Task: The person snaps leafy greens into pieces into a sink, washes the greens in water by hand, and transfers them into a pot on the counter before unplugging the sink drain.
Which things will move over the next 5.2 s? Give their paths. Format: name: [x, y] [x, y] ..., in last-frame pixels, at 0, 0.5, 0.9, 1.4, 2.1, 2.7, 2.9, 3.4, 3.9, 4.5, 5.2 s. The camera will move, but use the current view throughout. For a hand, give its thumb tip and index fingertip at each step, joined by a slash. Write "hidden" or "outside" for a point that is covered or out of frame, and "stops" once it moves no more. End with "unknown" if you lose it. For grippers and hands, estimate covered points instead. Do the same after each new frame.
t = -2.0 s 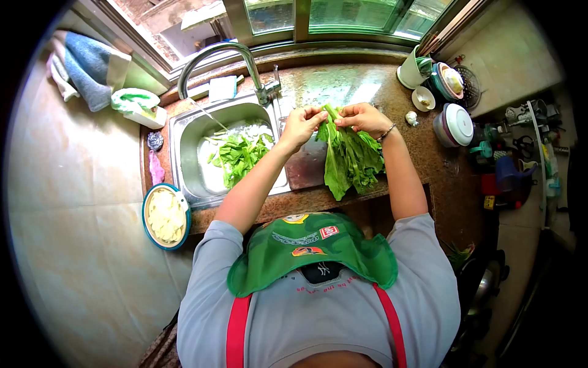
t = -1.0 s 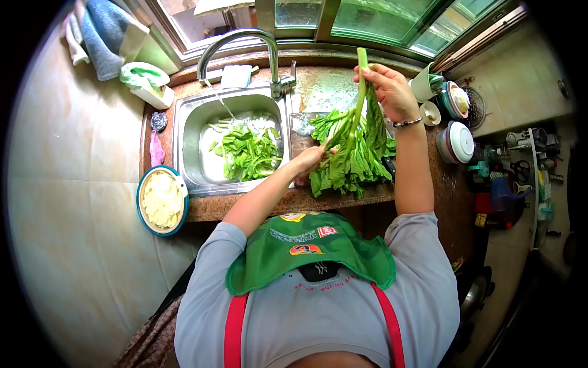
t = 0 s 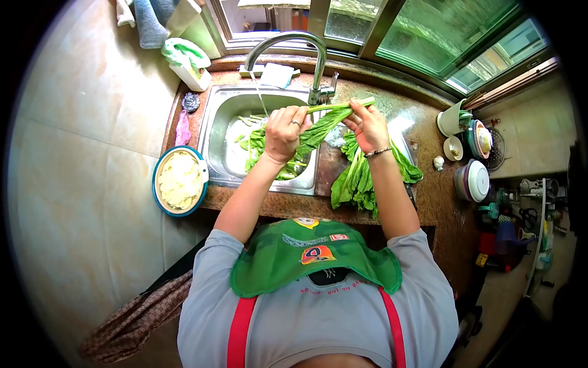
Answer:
leafy green stalk with long stem: [326, 115] [300, 114] [293, 116] [304, 118] [277, 114] [313, 115] [315, 114] [306, 117] [306, 119] [295, 135] [296, 127]
left hand: [307, 118]/[308, 109] [282, 108]/[279, 105] [275, 111]/[277, 109] [278, 123]/[277, 122] [272, 113]/[277, 120] [291, 116]/[294, 104] [304, 123]/[307, 115] [303, 119]/[301, 122] [295, 118]/[300, 132] [289, 122]/[289, 132] [284, 125]/[285, 131]
right hand: [353, 101]/[354, 102] [324, 112]/[325, 111] [314, 120]/[312, 118] [325, 112]/[326, 105] [288, 138]/[287, 128] [325, 109]/[325, 102] [322, 109]/[322, 101] [309, 117]/[311, 108] [305, 121]/[305, 115] [310, 108]/[306, 118] [306, 113]/[306, 115]

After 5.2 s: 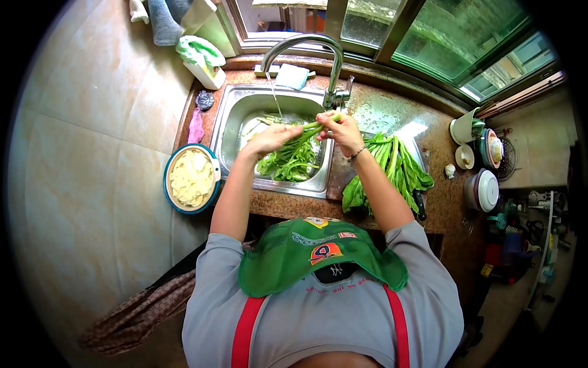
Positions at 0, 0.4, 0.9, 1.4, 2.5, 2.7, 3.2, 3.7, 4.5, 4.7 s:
leafy green stalk with long stem: [311, 131] [315, 124] [316, 118] [301, 125] hidden hidden hidden hidden hidden hidden
small leafy green stalk: hidden hidden hidden hidden [353, 113] [346, 125] [336, 145] [334, 138] [338, 128] [333, 129]
left hand: [298, 128]/[299, 134] [303, 133]/[307, 142] [300, 124]/[300, 130] [280, 127]/[280, 126] [338, 122]/[339, 120] [346, 124]/[349, 119] [338, 139]/[337, 135] [334, 141]/[329, 138] [322, 140]/[323, 138] [324, 138]/[326, 134]
right hand: [321, 117]/[321, 119] [310, 127]/[315, 119] [315, 118]/[316, 113] [310, 137]/[310, 130] [368, 128]/[364, 129] [357, 130]/[354, 129] [345, 135]/[349, 142] [341, 135]/[340, 143] [337, 132]/[335, 126] [334, 135]/[333, 128]

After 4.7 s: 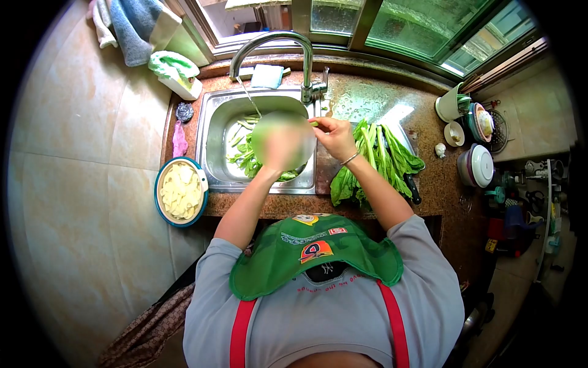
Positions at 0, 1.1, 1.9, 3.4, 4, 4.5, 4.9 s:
small leafy green stalk: [311, 124] [312, 122] [299, 129] hidden hidden hidden hidden
large leafy green stalk: hidden hidden [367, 157] [375, 144] [356, 146] [317, 116] [313, 117]
left hand: [301, 134]/[304, 130] [295, 130]/[300, 132] [293, 133]/[292, 142] [366, 143]/[368, 130] [348, 131]/[348, 127] [317, 132]/[311, 121] [304, 130]/[299, 119]
right hand: [312, 130]/[310, 123] [314, 115]/[313, 121] [307, 123]/[304, 124] [364, 114]/[362, 109] [359, 115]/[350, 104] [345, 108]/[340, 102] [345, 110]/[339, 103]

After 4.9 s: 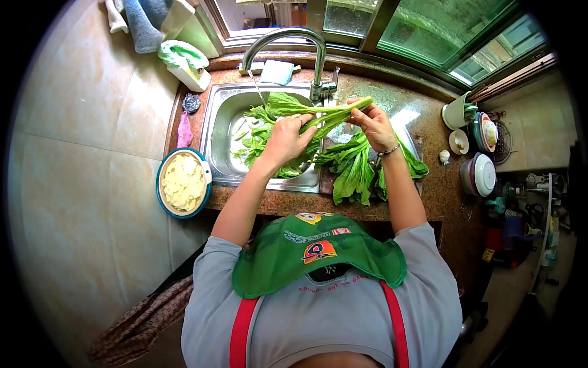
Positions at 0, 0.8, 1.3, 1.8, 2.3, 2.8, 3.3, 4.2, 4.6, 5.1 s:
large leafy green stalk: [323, 116] [315, 122] [302, 116] [310, 110] [310, 110] [304, 114] [299, 113] [306, 119] [310, 119] [307, 124]
left hand: [313, 128]/[309, 117] [297, 134]/[298, 131] [290, 120]/[287, 123] [260, 115]/[258, 112] [300, 119]/[298, 111] [301, 124]/[298, 117] [292, 118]/[297, 129] [283, 114]/[282, 97] [296, 121]/[295, 116] [267, 105]/[270, 106]
right hand: [356, 111]/[350, 103] [348, 115]/[343, 105] [320, 124]/[320, 115] [336, 108]/[336, 102] [332, 113]/[331, 106] [324, 116]/[323, 109] [317, 116]/[319, 111] [325, 110]/[324, 104] [323, 110]/[321, 105] [321, 111]/[320, 105]

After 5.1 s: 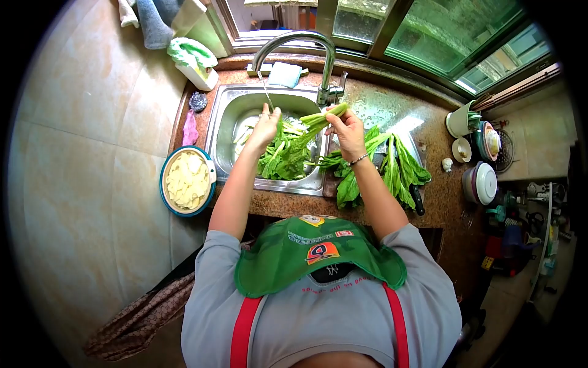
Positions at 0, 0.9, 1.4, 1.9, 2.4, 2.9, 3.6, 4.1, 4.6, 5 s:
large leafy green stalk: [314, 127] [303, 127] [303, 127] [301, 122] [297, 125] [293, 126] [285, 128] [300, 132] hidden hidden
left hand: [275, 107]/[277, 108] [301, 111]/[300, 104] [300, 113]/[300, 109] [287, 106]/[280, 100] [293, 122]/[287, 120] [295, 127]/[285, 136] [274, 126]/[285, 135] [258, 118]/[263, 120] [292, 133]/[285, 122] [299, 156]/[297, 157]
right hand: [329, 115]/[328, 109] [309, 118]/[301, 115] [306, 124]/[304, 134] [315, 113]/[306, 113] [300, 127]/[300, 133] [296, 130]/[305, 136] [291, 129]/[288, 131] [298, 132]/[300, 125] [304, 128]/[297, 132] [301, 123]/[295, 131]

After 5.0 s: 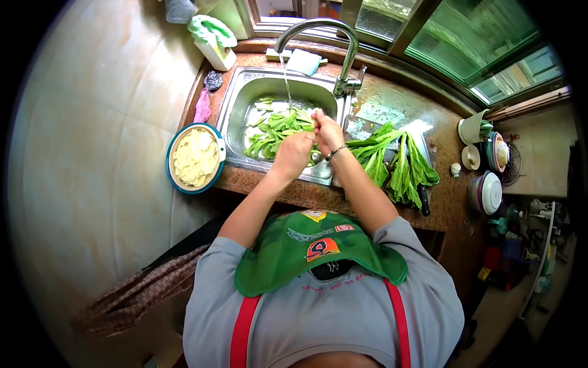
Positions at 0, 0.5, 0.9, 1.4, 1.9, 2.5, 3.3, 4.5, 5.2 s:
broad-leaved green stalk: [373, 147] [373, 147] [373, 147] [373, 147] [365, 155] [377, 143] [339, 123] [323, 121] [340, 98]
left hand: [313, 141]/[311, 142] [252, 184]/[255, 181] [234, 265]/[231, 263] [239, 262]/[234, 265] [352, 146]/[352, 142] [368, 133]/[369, 130] [333, 135]/[337, 138] [323, 119]/[327, 133] [306, 124]/[311, 135]
right hand: [318, 110]/[311, 117] [322, 109]/[321, 110] [328, 107]/[326, 105] [363, 104]/[362, 105] [385, 131]/[394, 142] [404, 120]/[405, 126] [349, 115]/[355, 103] [332, 136]/[334, 132] [357, 100]/[361, 99]

